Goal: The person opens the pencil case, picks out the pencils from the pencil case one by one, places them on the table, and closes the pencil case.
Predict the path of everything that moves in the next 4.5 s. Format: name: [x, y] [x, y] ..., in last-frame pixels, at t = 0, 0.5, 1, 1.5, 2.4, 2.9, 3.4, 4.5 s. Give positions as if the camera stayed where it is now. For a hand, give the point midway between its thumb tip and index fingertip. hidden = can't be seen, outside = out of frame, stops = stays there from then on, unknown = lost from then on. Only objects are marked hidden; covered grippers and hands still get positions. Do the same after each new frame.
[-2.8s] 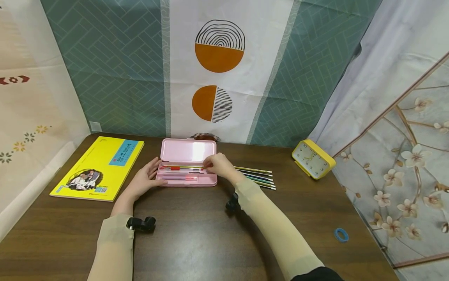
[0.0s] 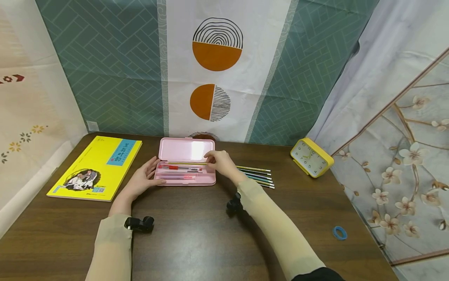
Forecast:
yellow pencil: [187, 163] [191, 156] [208, 156] [229, 166] [245, 177] [248, 183] [248, 185] [251, 186]
right hand: [204, 161] [211, 156] [228, 157] [244, 167] [259, 179] [262, 184] [263, 186] [263, 188]

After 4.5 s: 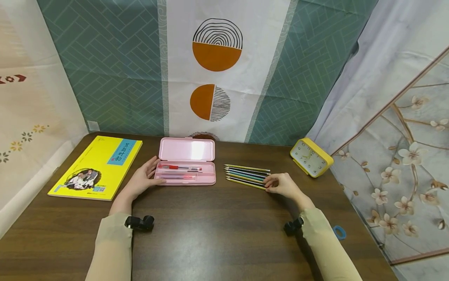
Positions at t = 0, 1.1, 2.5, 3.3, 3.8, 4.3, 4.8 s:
yellow pencil: [250, 184] [235, 179] stops
right hand: [263, 188] [243, 162] [212, 148] [211, 148] [211, 152] [212, 155] [210, 158]

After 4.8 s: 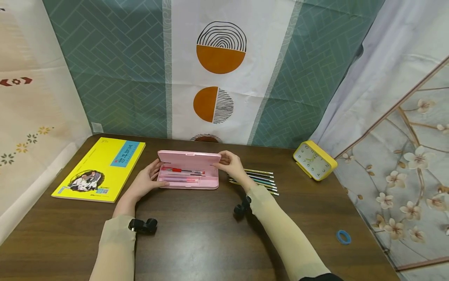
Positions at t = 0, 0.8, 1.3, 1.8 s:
right hand: [213, 160] [211, 166] [209, 171] [209, 173]

